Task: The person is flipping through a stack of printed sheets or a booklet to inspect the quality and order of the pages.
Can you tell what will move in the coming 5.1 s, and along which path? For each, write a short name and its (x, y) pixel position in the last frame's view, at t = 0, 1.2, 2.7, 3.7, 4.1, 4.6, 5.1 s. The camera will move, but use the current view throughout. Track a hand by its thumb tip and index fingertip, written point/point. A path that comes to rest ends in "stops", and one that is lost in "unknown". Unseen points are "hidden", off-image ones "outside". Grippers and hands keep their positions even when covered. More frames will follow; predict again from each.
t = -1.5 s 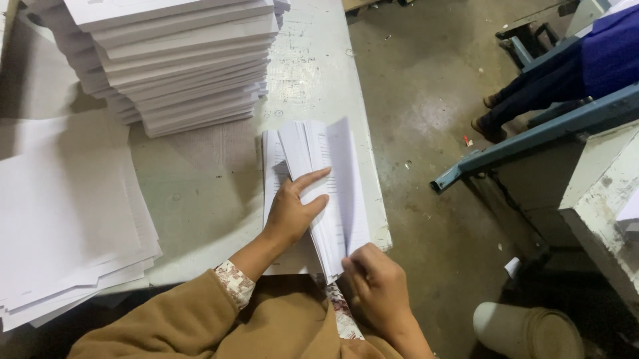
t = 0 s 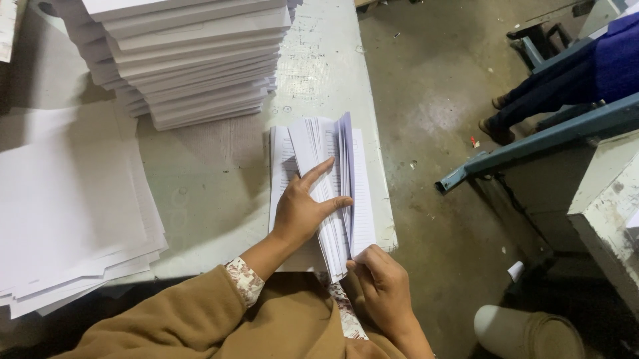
left hand: (352, 203)/(332, 159) (354, 203)/(334, 160) (334, 198)/(326, 143) (337, 203)/(339, 194) (326, 202)/(334, 192) stops
right hand: (352, 261)/(362, 276) (352, 262)/(364, 277) (375, 259)/(384, 259) (358, 256)/(369, 271) (360, 264)/(364, 268) (357, 263)/(365, 264) (359, 255)/(364, 271)

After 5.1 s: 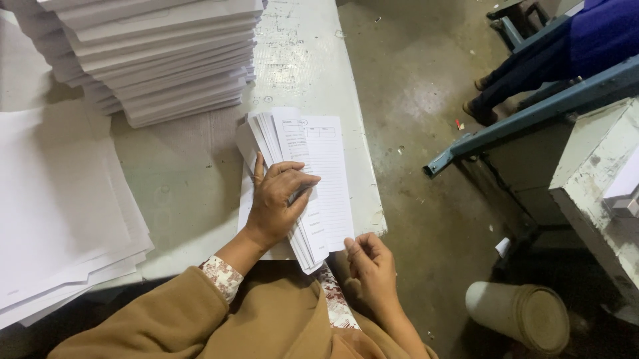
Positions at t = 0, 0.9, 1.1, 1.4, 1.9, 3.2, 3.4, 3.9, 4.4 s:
left hand: (310, 190)/(316, 183) (335, 186)/(301, 140) (339, 194)/(295, 137) (335, 192)/(295, 138) (332, 191)/(296, 140) (331, 190)/(309, 190) (331, 190)/(309, 190) (319, 185)/(305, 190) (329, 188)/(307, 189)
right hand: (348, 241)/(354, 257) (331, 247)/(344, 260) (334, 249)/(345, 261) (335, 250)/(344, 262) (333, 249)/(343, 261) stops

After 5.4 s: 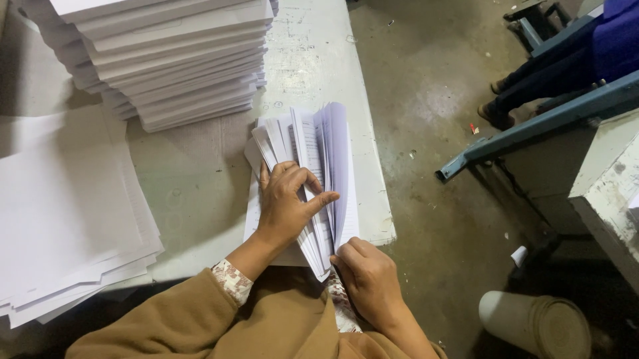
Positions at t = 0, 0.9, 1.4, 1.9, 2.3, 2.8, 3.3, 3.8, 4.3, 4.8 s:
left hand: (338, 196)/(314, 196) (340, 201)/(314, 197) (334, 199)/(311, 196) (329, 200)/(309, 197) (328, 201)/(309, 197) (325, 198)/(311, 188) (316, 191)/(306, 196) (329, 195)/(318, 194) (337, 202)/(314, 196) (334, 198)/(312, 193)

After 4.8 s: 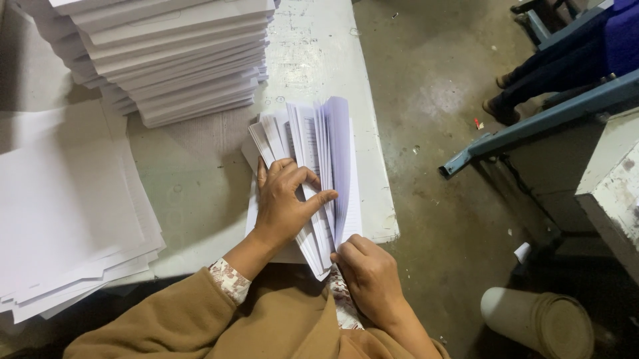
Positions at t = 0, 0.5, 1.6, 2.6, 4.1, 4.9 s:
left hand: (336, 196)/(313, 190) (315, 185)/(314, 170) (338, 195)/(317, 191) (338, 194)/(319, 190) (313, 191)/(323, 169) (339, 197)/(315, 191)

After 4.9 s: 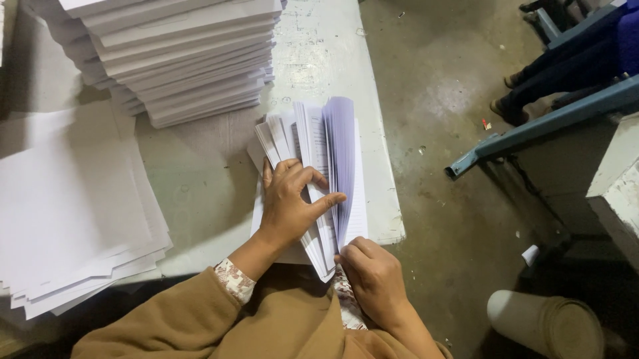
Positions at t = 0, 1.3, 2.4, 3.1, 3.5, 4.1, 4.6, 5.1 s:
left hand: (344, 198)/(321, 192) (332, 185)/(315, 185) (345, 195)/(321, 184) (327, 189)/(316, 181) (347, 197)/(324, 178) (345, 195)/(321, 181) (331, 192)/(321, 145) (347, 199)/(322, 187)
right hand: (339, 253)/(350, 266) (341, 239)/(346, 243) (336, 241)/(343, 242) (354, 239)/(358, 247) (334, 234)/(344, 243) (335, 235)/(342, 242) (339, 237)/(346, 242) (338, 232)/(347, 244)

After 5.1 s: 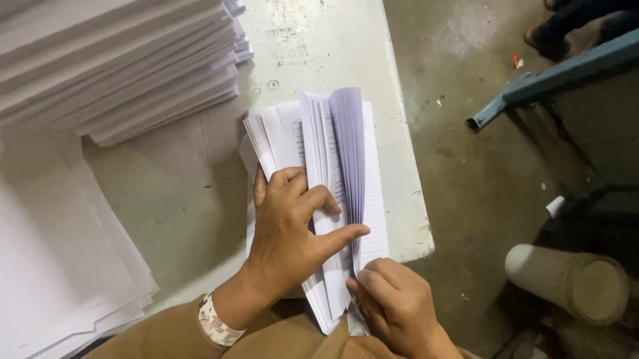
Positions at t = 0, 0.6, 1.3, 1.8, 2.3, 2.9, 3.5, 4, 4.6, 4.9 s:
left hand: (364, 232)/(331, 218) (361, 229)/(330, 219) (356, 225)/(330, 218) (358, 222)/(342, 200) (363, 228)/(335, 206) (360, 227)/(334, 207) (360, 228)/(334, 205) (360, 226)/(333, 207) (356, 220)/(332, 207) (339, 211)/(325, 212)
right hand: (355, 279)/(367, 290) (356, 281)/(368, 289) (359, 279)/(373, 291) (360, 282)/(370, 291) (360, 282)/(368, 286) (360, 282)/(368, 287) (359, 281)/(368, 288) (360, 281)/(370, 289) (362, 283)/(367, 290) (371, 281)/(383, 279)

